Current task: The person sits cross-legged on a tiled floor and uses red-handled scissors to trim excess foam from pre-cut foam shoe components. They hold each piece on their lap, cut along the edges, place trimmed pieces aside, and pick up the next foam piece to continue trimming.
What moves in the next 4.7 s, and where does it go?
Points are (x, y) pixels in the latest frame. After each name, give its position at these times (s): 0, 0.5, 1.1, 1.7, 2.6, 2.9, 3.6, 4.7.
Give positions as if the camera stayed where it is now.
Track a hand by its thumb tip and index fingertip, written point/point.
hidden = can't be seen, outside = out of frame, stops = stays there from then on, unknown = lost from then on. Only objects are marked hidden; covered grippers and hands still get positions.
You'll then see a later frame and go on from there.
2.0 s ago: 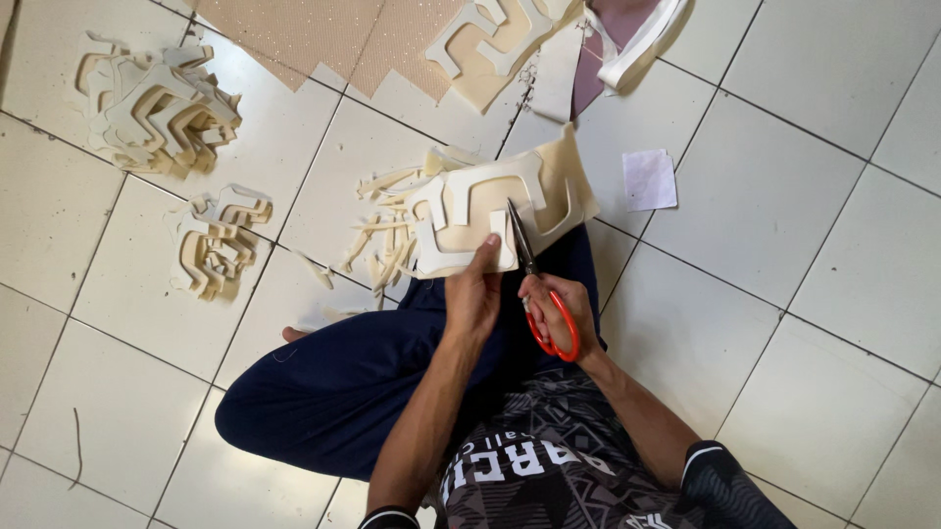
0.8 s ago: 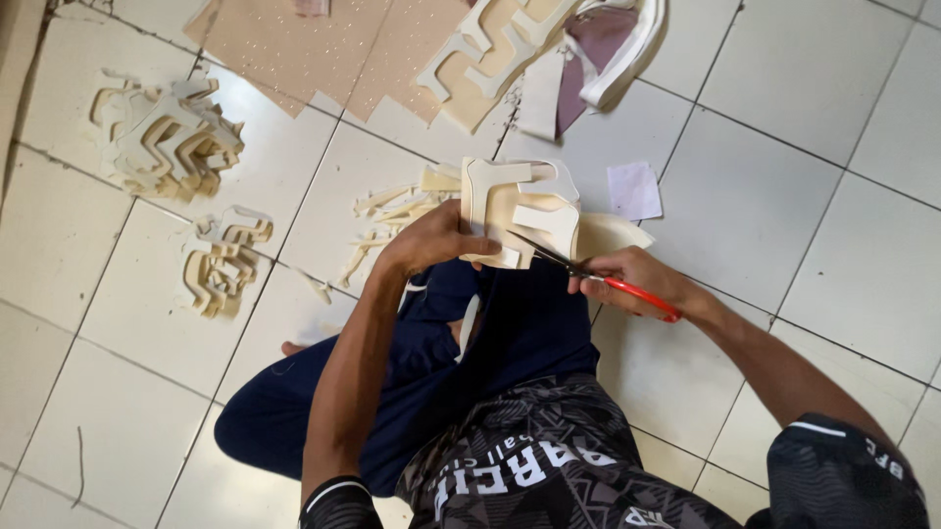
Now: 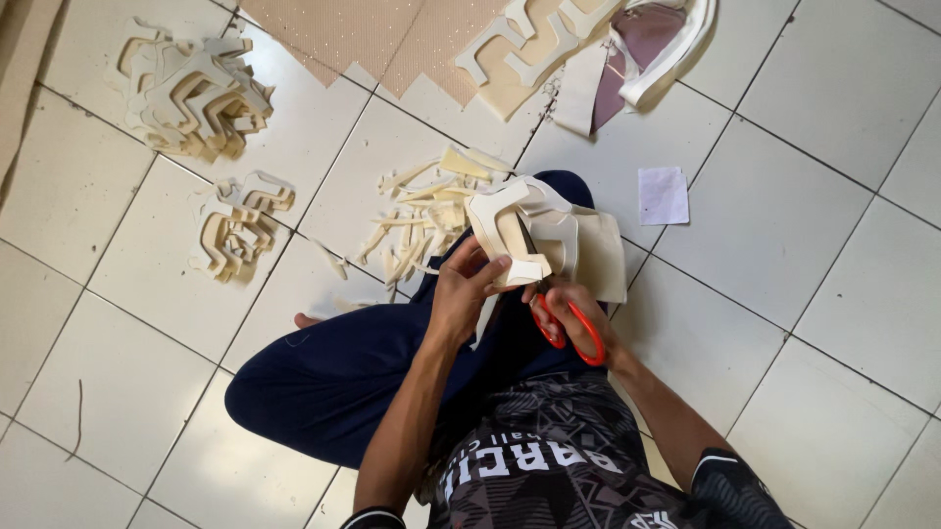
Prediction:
red-handled scissors: (547, 291) (555, 323) (545, 291) (536, 283) (557, 278) (554, 286) (559, 291) (494, 263)
cream foam sheet with white cutouts: (541, 238) (543, 242) (473, 190) (476, 207) (492, 194) (500, 197) (483, 175) (405, 181)
U-shaped foam piece: hidden hidden hidden hidden hidden hidden (526, 266) (364, 226)
left hand: (506, 260)/(503, 234) (492, 212)/(496, 217) (458, 212)/(468, 196) (488, 240)/(474, 207) (507, 226)/(487, 191) (506, 229)/(489, 194) (476, 241)/(471, 200) (389, 221)/(400, 226)
right hand: (554, 293)/(528, 304) (540, 324)/(546, 340) (560, 283)/(524, 306) (527, 288)/(512, 285) (552, 282)/(531, 283) (546, 280)/(518, 285) (543, 291)/(538, 305) (488, 269)/(474, 273)

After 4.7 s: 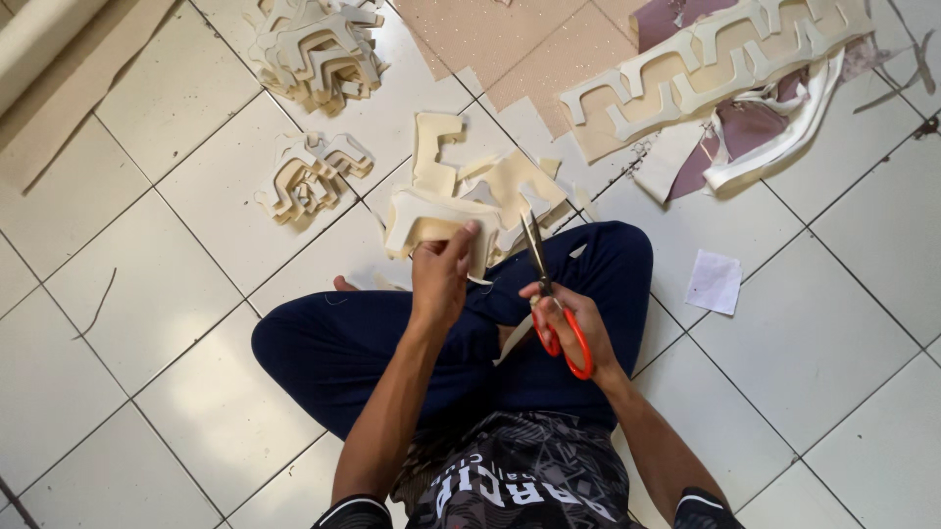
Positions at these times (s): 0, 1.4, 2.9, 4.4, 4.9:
red-handled scissors: (548, 295) (552, 315) (564, 319) (480, 270) (575, 283)
U-shaped foam piece: (441, 220) (484, 251) (489, 301) (305, 189) (292, 183)
left hand: (466, 223)/(473, 232) (509, 269)/(489, 279) (506, 278)/(502, 235) (289, 204)/(287, 198) (453, 234)/(453, 240)
right hand: (544, 299)/(524, 298) (550, 324)/(522, 319) (553, 336)/(543, 328) (480, 266)/(470, 288) (571, 277)/(556, 292)

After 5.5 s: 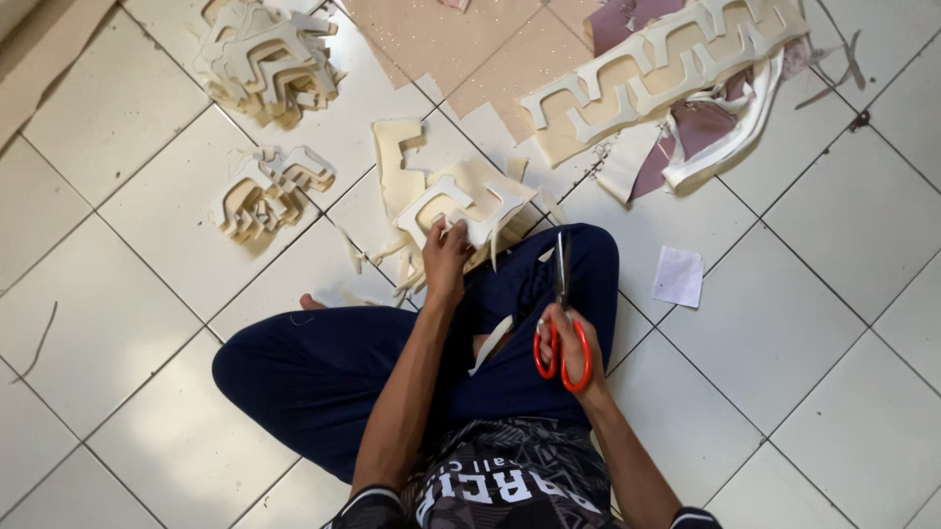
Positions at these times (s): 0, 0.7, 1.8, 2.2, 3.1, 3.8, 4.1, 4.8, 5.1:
red-handled scissors: (563, 312) (548, 268) (517, 294) (526, 291) (612, 335) (579, 359) (557, 362) (551, 366) (556, 358)
cream foam sheet with white cutouts: (465, 209) (476, 207) (452, 214) (467, 229) (598, 241) (550, 277) (510, 290) (530, 285) (533, 282)
left hand: (460, 222)/(457, 216) (481, 241)/(492, 233) (466, 243)/(471, 241) (479, 261)/(480, 252) (558, 264)/(561, 247) (507, 294)/(512, 270) (469, 321)/(482, 294) (501, 320)/(497, 299) (504, 317)/(500, 299)
right hand: (557, 308)/(544, 322) (520, 267)/(522, 260) (515, 305)/(492, 295) (527, 301)/(505, 305) (612, 339)/(585, 335) (586, 358)/(559, 372) (550, 362)/(538, 382) (551, 367)/(526, 376) (555, 359)/(531, 365)

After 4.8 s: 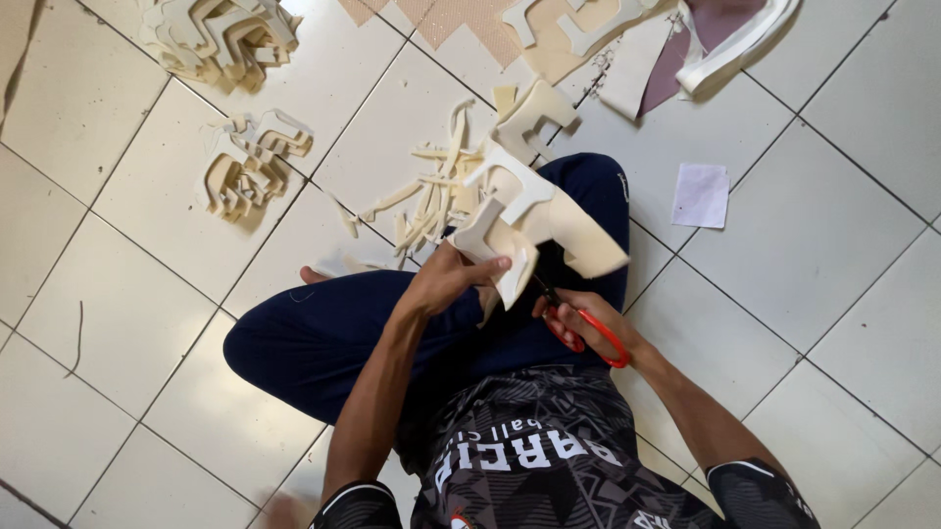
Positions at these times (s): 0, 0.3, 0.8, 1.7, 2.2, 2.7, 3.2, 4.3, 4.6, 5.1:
red-handled scissors: (563, 306) (568, 297) (565, 295) (582, 310) (630, 269) (624, 274) (631, 280) (626, 284) (625, 284) (618, 293)
cream foam sheet with white cutouts: (526, 223) (528, 219) (519, 216) (535, 229) (606, 123) (631, 182) (626, 184) (622, 198) (621, 196) (577, 196)
left hand: (505, 264)/(501, 242) (507, 261)/(503, 242) (494, 256)/(489, 230) (497, 220)/(500, 208) (559, 171)/(544, 135) (591, 204)/(575, 161) (595, 204)/(584, 157) (600, 230)/(587, 181) (598, 236)/(588, 187) (537, 254)/(552, 197)
right hand: (562, 308)/(540, 318) (565, 298)/(544, 306) (560, 299)/(545, 310) (559, 307)/(562, 312) (639, 277)/(599, 274) (608, 267)/(591, 258) (612, 275)/(613, 254) (617, 265)/(592, 272) (617, 266)/(597, 285) (610, 293)/(594, 301)

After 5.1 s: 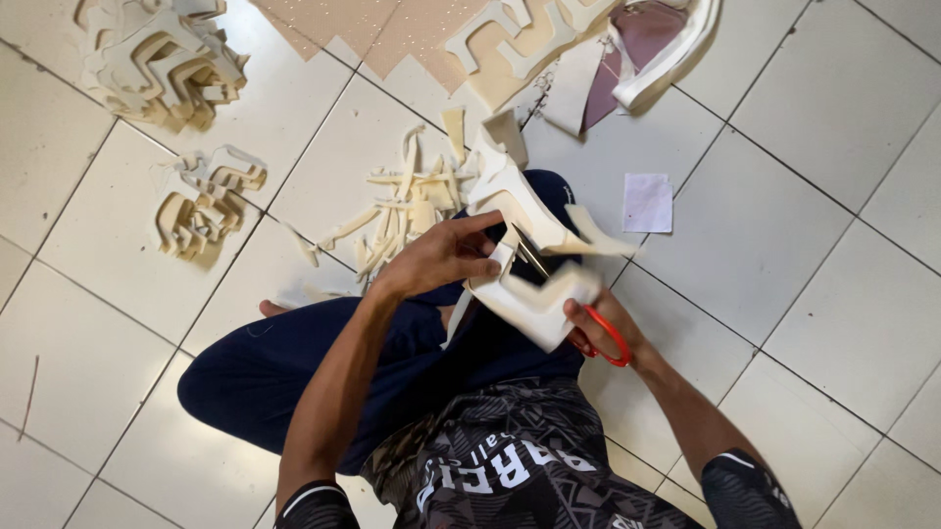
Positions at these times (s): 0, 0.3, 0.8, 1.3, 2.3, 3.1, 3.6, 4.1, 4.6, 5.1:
red-handled scissors: (576, 303) (589, 256) (463, 277) (438, 274) (469, 285) (487, 281) (482, 261) (455, 279) (540, 244) (635, 266)
cream foam sheet with white cutouts: (526, 213) (511, 209) (518, 191) (518, 191) (518, 191) (518, 191) (518, 191) (518, 191) (518, 191) (535, 196)
U-shaped foam piece: (532, 306) (466, 226) (332, 229) (323, 231) (402, 260) (413, 272) (190, 181) (141, 217) stops
left hand: (495, 271)/(505, 215) (461, 233)/(460, 209) (365, 225)/(362, 243) (363, 250)/(352, 259) (398, 250)/(393, 226) (410, 247)/(409, 218) (132, 206)/(123, 198) (136, 215)/(139, 253) (358, 198)/(354, 189) (486, 246)/(491, 239)
right hand: (567, 304)/(556, 312) (599, 246)/(568, 264) (458, 285)/(455, 292) (434, 288)/(437, 295) (455, 295)/(466, 307) (488, 297)/(486, 301) (484, 268)/(478, 279) (448, 278)/(456, 296) (513, 254)/(527, 239) (607, 254)/(639, 221)

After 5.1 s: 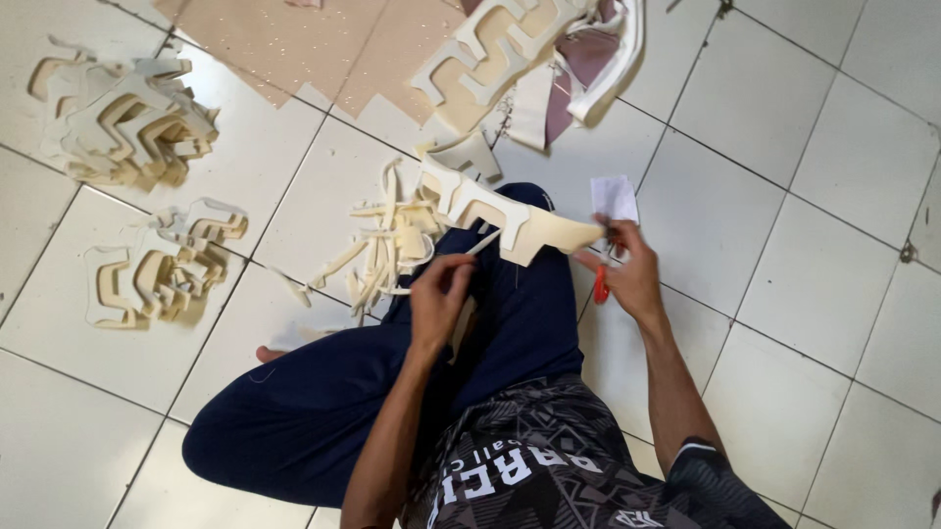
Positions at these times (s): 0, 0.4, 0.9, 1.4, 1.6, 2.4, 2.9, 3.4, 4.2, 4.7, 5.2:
red-handled scissors: (604, 264) (666, 254) (813, 244) (566, 273) (576, 268) (513, 317) (518, 336) (513, 326) (510, 310) stops
cream foam sheet with white cutouts: (503, 215) (552, 255) (641, 236) (654, 219) (644, 223) (551, 225) (505, 227) (506, 238) (534, 227) stops
U-shaped foam piece: hidden hidden hidden hidden hidden hidden hidden hidden (417, 275) (399, 246) (401, 257)
left hand: (466, 266)/(469, 259) (485, 261)/(550, 217) (458, 204)/(458, 180) (499, 268)/(504, 260) (519, 285)/(511, 247) (496, 241)/(489, 227) (448, 249)/(454, 244) (455, 261)/(461, 255) (444, 268)/(444, 260) (436, 271)/(420, 238) (436, 270)/(427, 256)
right hand: (577, 258)/(600, 224) (634, 279)/(644, 264) (782, 248)/(805, 245) (549, 269)/(561, 270) (549, 277)/(560, 271) (499, 333)/(502, 315) (511, 340)/(507, 349) (506, 327)/(509, 348) (501, 317)/(496, 322) (502, 321)/(492, 321) (501, 321)/(498, 333)

